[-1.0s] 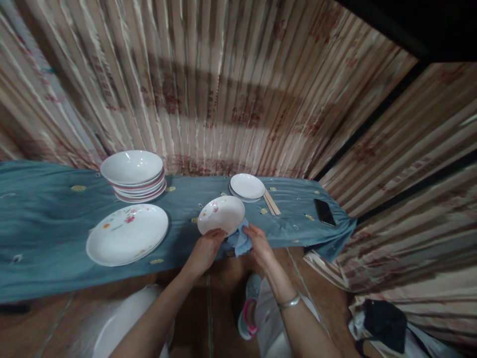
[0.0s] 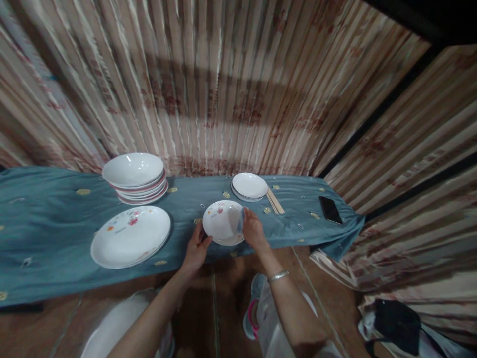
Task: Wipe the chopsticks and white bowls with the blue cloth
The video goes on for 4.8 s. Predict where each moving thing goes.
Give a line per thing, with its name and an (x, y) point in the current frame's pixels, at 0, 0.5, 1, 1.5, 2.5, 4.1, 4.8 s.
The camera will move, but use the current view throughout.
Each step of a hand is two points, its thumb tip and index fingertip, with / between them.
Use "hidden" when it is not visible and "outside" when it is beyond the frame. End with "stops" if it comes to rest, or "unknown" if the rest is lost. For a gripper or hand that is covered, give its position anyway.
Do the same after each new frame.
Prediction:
white floral shallow bowl: (224, 223) (225, 222) (227, 223) (227, 223) (227, 223) (227, 219) (251, 192)
blue cloth: (241, 222) (236, 206) (216, 206) (213, 234) (228, 206) (248, 247) (260, 218)
left hand: (211, 235)/(205, 219) (212, 238)/(207, 219) (211, 237)/(207, 220) (211, 235)/(210, 221) (213, 236)/(209, 221) (215, 232)/(207, 217) (237, 199)/(231, 194)
right hand: (247, 221)/(243, 208) (231, 213)/(230, 201) (210, 218)/(204, 205) (215, 234)/(204, 233) (223, 215)/(218, 208) (245, 229)/(242, 228) (266, 204)/(262, 204)

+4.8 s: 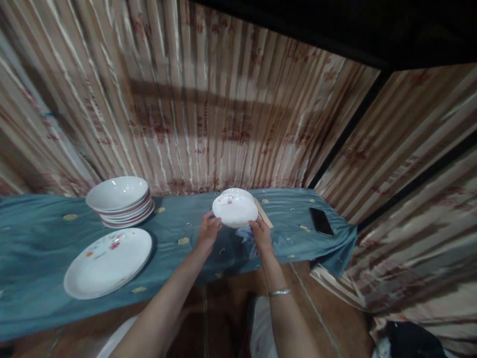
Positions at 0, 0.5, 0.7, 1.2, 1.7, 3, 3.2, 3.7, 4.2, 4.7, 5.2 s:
white floral shallow bowl: (109, 262) (109, 262) (109, 262) (109, 262) (109, 262) (99, 273) (113, 265) (201, 240) (198, 246) (201, 245) (202, 244)
blue cloth: (245, 236) (243, 222) (241, 221) (240, 227) (165, 280) (145, 303) (164, 298) (234, 235) (212, 238) (203, 226) (190, 257)
left hand: (221, 217)/(215, 212) (224, 204)/(220, 203) (225, 204)/(221, 201) (213, 234)/(208, 225) (79, 291)/(45, 287) (71, 301)/(42, 293) (88, 294)/(54, 284) (187, 252)/(174, 236) (183, 250)/(179, 237) stops
right hand: (250, 221)/(247, 220) (248, 207)/(246, 210) (246, 209)/(245, 205) (244, 215)/(245, 210) (160, 260)/(164, 246) (135, 278)/(146, 251) (153, 272)/(161, 246) (235, 226)/(240, 215) (211, 248)/(207, 237) (201, 236)/(198, 225) (189, 258)/(182, 255)

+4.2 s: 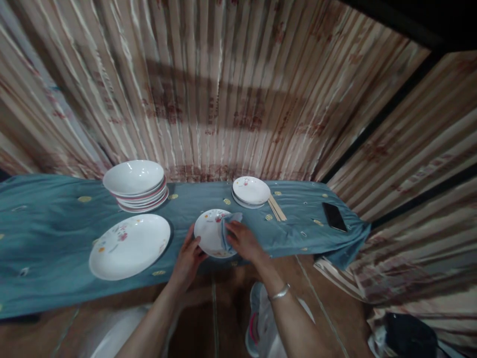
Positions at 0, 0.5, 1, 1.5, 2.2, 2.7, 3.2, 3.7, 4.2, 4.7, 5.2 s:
white floral shallow bowl: (217, 234) (220, 233) (221, 232) (223, 232) (226, 231) (229, 230) (235, 234) stops
blue cloth: (229, 227) (218, 214) (210, 244) (236, 244) (215, 224) (215, 234) (221, 217) (243, 225) (231, 246) (225, 222) (245, 231)
left hand: (203, 237)/(196, 224) (205, 235)/(197, 223) (205, 234)/(198, 223) (208, 233)/(200, 221) (211, 234)/(203, 221) (214, 232)/(208, 219) (225, 237)/(214, 220) (223, 236)/(212, 220) stops
right hand: (229, 236)/(224, 225) (216, 223)/(213, 213) (209, 245)/(201, 241) (236, 243)/(230, 240) (215, 229)/(205, 219) (216, 240)/(209, 232) (227, 214)/(224, 209) (245, 230)/(238, 228) (233, 250)/(225, 247) (224, 228)/(217, 220) (246, 235)/(242, 235)

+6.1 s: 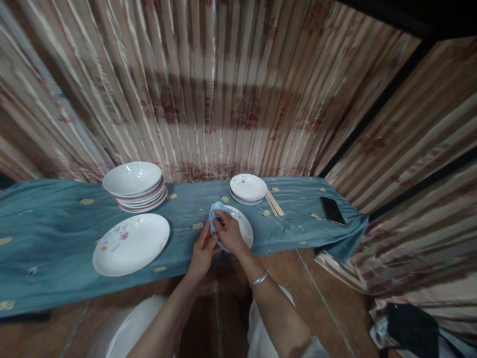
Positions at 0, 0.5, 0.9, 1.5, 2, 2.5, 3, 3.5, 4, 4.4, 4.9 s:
white floral shallow bowl: (232, 229) (227, 230) (223, 230) (224, 228) (225, 229) (224, 230) (224, 230) (225, 228) (225, 230) (220, 230) (219, 231)
blue cloth: (216, 216) (232, 208) (237, 224) (214, 230) (225, 214) (235, 225) (228, 249) (214, 241) (228, 212) (236, 226) (244, 238)
left hand: (219, 233)/(211, 220) (217, 235)/(205, 221) (213, 235)/(202, 220) (212, 235)/(204, 218) (213, 238)/(205, 219) (214, 237)/(204, 220) (214, 236)/(204, 219) (210, 234)/(206, 219) (213, 237)/(206, 220) (208, 235)/(201, 221) (202, 237)/(201, 228)
right hand: (216, 221)/(212, 211) (230, 214)/(228, 208) (236, 231)/(232, 232) (213, 239)/(205, 232) (224, 223)/(219, 211) (236, 233)/(232, 227) (226, 247)/(224, 250) (212, 235)/(206, 225) (223, 224)/(221, 213) (235, 237)/(231, 233) (238, 232)/(235, 229)

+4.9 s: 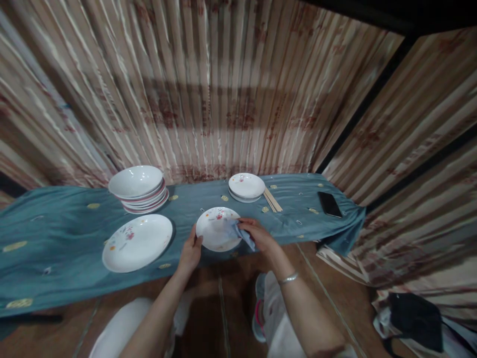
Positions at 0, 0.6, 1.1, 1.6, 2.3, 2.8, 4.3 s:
white floral shallow bowl: (219, 229) (219, 228) (222, 217) (211, 215) (204, 218) (199, 221) (214, 220)
blue cloth: (242, 233) (254, 220) (229, 211) (199, 202) (206, 202) (208, 217) (217, 217)
left hand: (203, 235)/(201, 226) (227, 250)/(231, 247) (218, 221)/(216, 218) (194, 218)/(198, 219) (187, 213)/(196, 209) (181, 220)/(188, 217) (201, 219)/(208, 211)
right hand: (236, 227)/(233, 225) (256, 213)/(254, 214) (229, 225)/(222, 212) (194, 223)/(191, 206) (203, 204)/(207, 191) (213, 208)/(215, 201) (214, 214)/(217, 206)

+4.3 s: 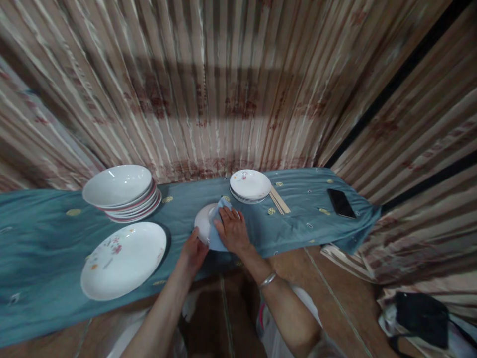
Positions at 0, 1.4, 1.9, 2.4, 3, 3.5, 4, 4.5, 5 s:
white floral shallow bowl: (215, 227) (223, 232) (222, 232) (213, 230) (209, 227) (212, 229) (214, 226) (213, 230) (216, 233)
blue cloth: (218, 224) (224, 215) (234, 227) (228, 239) (222, 240) (201, 237) (198, 225) (204, 227) (211, 225)
left hand: (200, 226)/(207, 216) (215, 227)/(220, 225) (208, 229)/(214, 227) (196, 224)/(200, 223) (190, 225)/(196, 217) (193, 225)/(197, 222) (191, 224)/(195, 222) (200, 228)/(202, 224) (207, 237)/(208, 224)
right hand: (215, 221)/(218, 210) (225, 217)/(224, 201) (240, 214)/(238, 204) (233, 224)/(233, 214) (220, 248)/(227, 225) (211, 259)/(196, 243) (201, 250)/(188, 234) (206, 232)/(200, 215) (208, 224)/(204, 209)

